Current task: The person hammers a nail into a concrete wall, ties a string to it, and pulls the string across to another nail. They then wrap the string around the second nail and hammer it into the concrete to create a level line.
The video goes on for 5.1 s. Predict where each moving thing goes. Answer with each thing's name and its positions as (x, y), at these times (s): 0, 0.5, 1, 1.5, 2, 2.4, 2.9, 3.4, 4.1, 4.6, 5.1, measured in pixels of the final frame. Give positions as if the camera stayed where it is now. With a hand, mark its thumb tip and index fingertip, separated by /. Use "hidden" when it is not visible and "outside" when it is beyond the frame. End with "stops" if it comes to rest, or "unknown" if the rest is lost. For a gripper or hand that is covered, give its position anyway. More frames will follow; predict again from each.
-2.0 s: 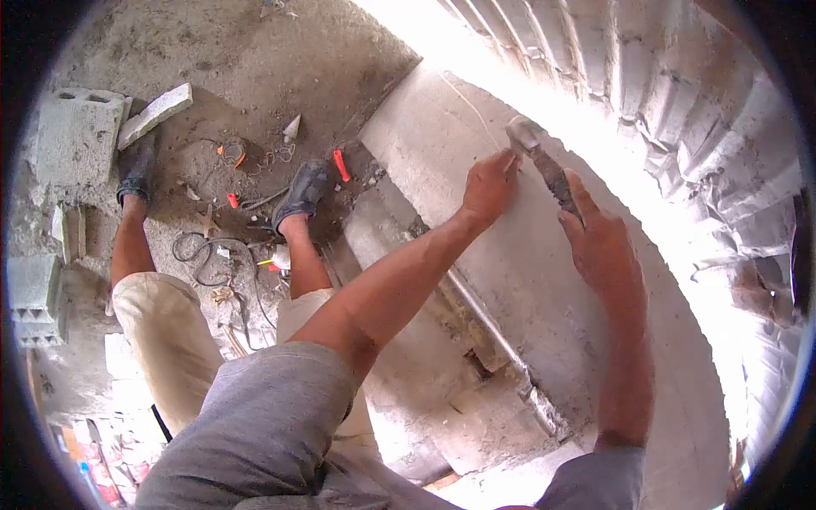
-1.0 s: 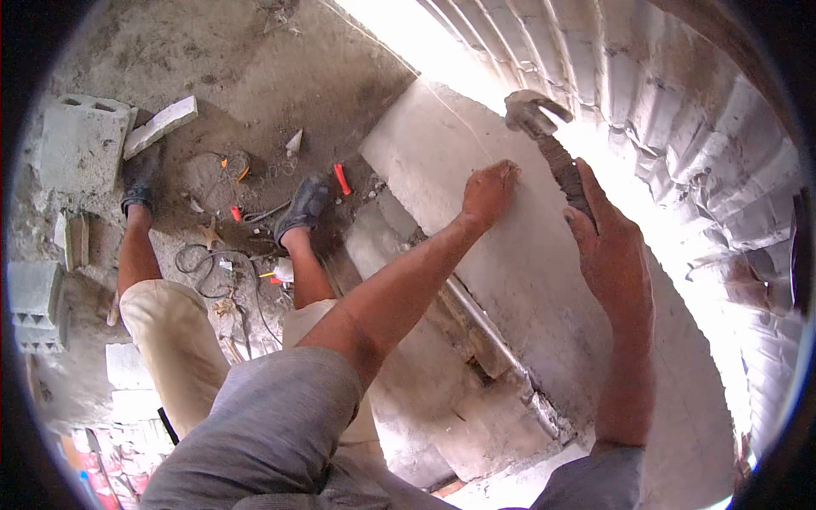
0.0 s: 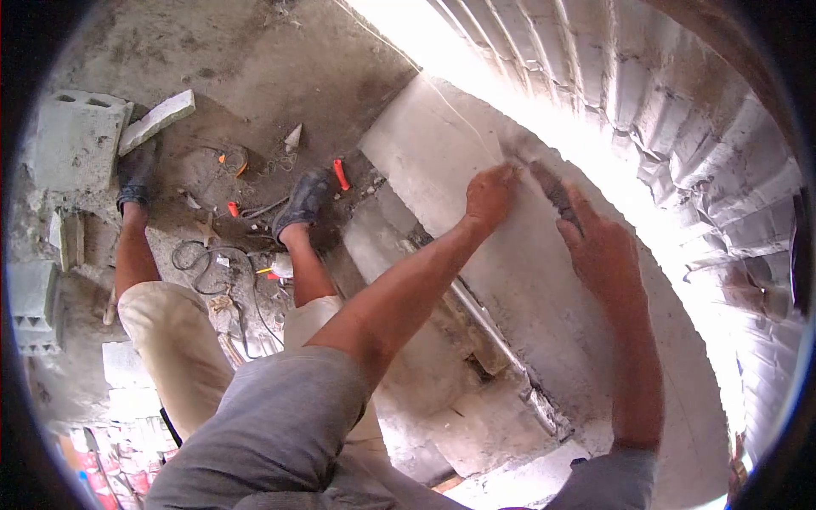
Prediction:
claw hammer: (548, 184) (448, 271) (325, 169) (477, 136) stops
white string: (456, 112) (456, 112) (456, 112) (539, 194) (543, 218) (532, 175) (541, 174) (529, 204) (509, 171) (510, 158) (504, 150)
left hand: (518, 168)/(513, 170) (429, 194)/(447, 153) (348, 140)/(372, 90) (434, 146)/(428, 134) (502, 171)/(500, 152) (522, 170)/(517, 169) (519, 169)/(519, 166) (524, 173)/(518, 166) (517, 171)/(514, 167) (525, 171)/(516, 164) (510, 170)/(507, 161)
right hand: (568, 221)/(581, 177) (431, 294)/(433, 277) (298, 172)/(294, 179) (527, 180)/(516, 165) (518, 184)/(515, 174) (524, 178)/(517, 162) (519, 184)/(514, 181) (512, 179)/(510, 178) (511, 178)/(507, 175) (512, 179)/(509, 183) (515, 178)/(519, 181)

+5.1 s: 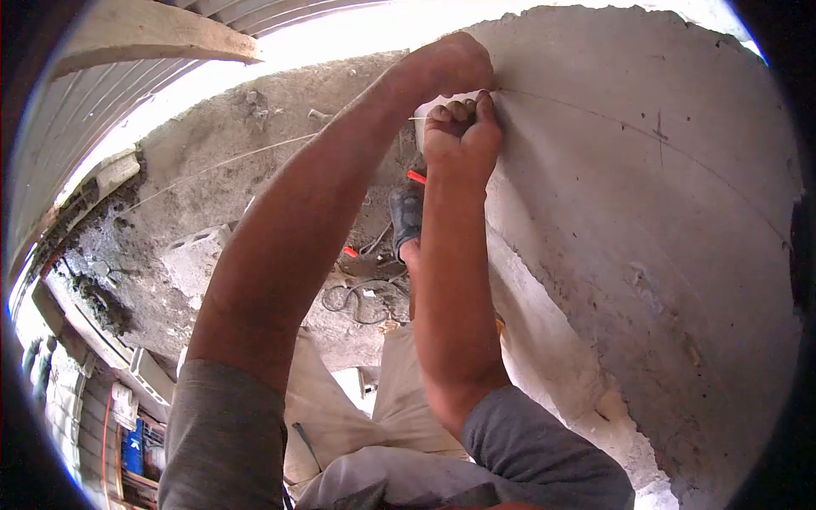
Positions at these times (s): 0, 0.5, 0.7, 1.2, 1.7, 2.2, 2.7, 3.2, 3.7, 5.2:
white string: (261, 150) (262, 143) (258, 146) (392, 148) (392, 154) (386, 142) (361, 159) (358, 146) (361, 151) (235, 133)
left hand: (478, 87)/(477, 78) (485, 86)/(485, 82) (482, 81)/(465, 81) (474, 86)/(463, 85) (470, 90)/(468, 82) (465, 83)/(460, 80) (436, 85)/(435, 82) (423, 90)/(433, 82) (426, 94)/(433, 84) (428, 78)/(423, 72)
right hand: (485, 91)/(483, 93) (483, 88)/(481, 85) (470, 92)/(465, 88) (465, 99)/(457, 95) (465, 104)/(458, 99) (454, 85)/(450, 84) (429, 106)/(428, 102) (432, 92)/(428, 91) (431, 99)/(438, 97) (443, 94)/(444, 95)

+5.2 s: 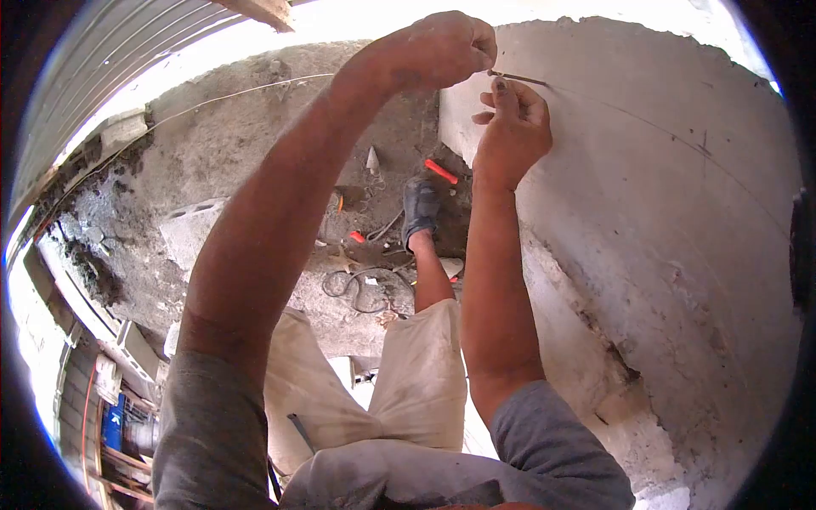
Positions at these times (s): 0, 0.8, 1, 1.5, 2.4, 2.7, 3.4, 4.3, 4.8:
white string: (274, 85) (268, 101) (254, 104) (269, 112) (221, 135) (424, 145) (317, 256) (372, 158) (338, 193)
left hand: (495, 61)/(486, 55) (473, 66)/(474, 66) (451, 73)/(450, 75) (450, 67)/(444, 63) (450, 105)/(444, 98) (403, 155)/(409, 137) (392, 192)/(388, 182) (425, 104)/(418, 100) (398, 114)/(396, 114)
right hand: (501, 80)/(500, 81) (489, 76)/(487, 68) (477, 87)/(471, 80) (473, 84)/(469, 79) (527, 137)/(496, 134) (493, 156)/(500, 150) (414, 197)/(411, 213) (495, 108)/(491, 128) (405, 118)/(405, 129)

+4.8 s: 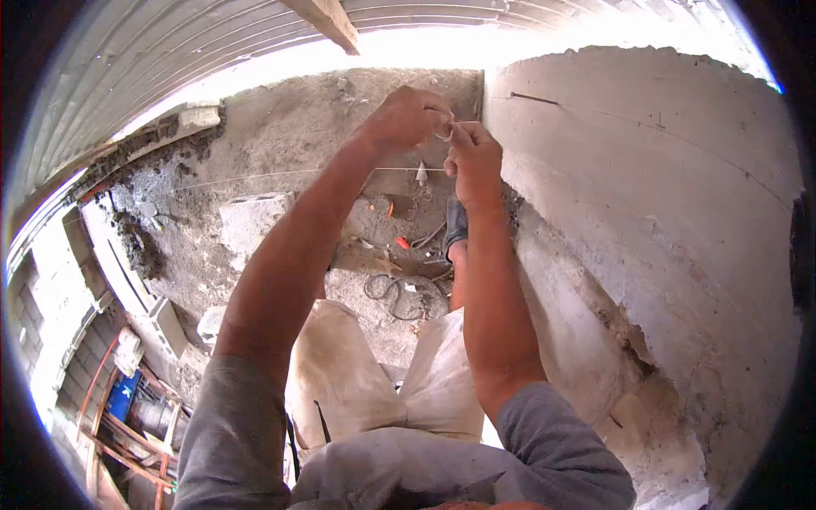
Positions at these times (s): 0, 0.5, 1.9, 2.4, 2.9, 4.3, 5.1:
white string: (402, 170) (409, 170) (401, 160) (394, 163) (397, 161) (447, 144) (316, 145)
left hand: (446, 117)/(445, 118) (438, 123)/(444, 122) (414, 131)/(414, 123) (415, 133)/(414, 130) (415, 134)/(417, 136) (452, 128)/(451, 132) (456, 132)/(458, 133)
right hand: (451, 121)/(451, 130) (459, 132)/(450, 125) (425, 133)/(430, 128) (425, 138)/(422, 134) (425, 139)/(423, 136) (464, 131)/(467, 127) (484, 132)/(486, 128)

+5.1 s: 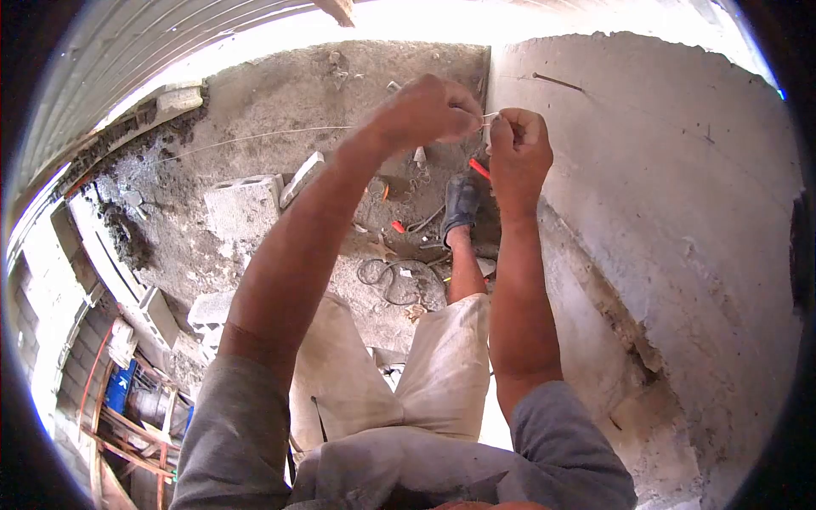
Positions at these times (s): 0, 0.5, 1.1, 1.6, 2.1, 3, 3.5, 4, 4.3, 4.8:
white string: (300, 130) (319, 100) (328, 103) (329, 135) (354, 104) (371, 115) (375, 92) (399, 81) (404, 86) (412, 87)
left hand: (470, 117)/(471, 116) (499, 87)/(491, 84) (509, 96)/(501, 96) (488, 141)/(486, 130) (505, 72)/(504, 79) (549, 86)/(542, 86) (556, 76)/(556, 70) (570, 90)/(579, 84) stops
right hand: (502, 117)/(505, 113) (543, 98)/(540, 94) (539, 98)/(523, 108) (533, 108)/(521, 122) (508, 99)/(487, 90) (544, 97)/(532, 83) (572, 91)/(566, 96) (570, 92)/(566, 77) (556, 92)/(553, 76) (552, 89)/(548, 73)

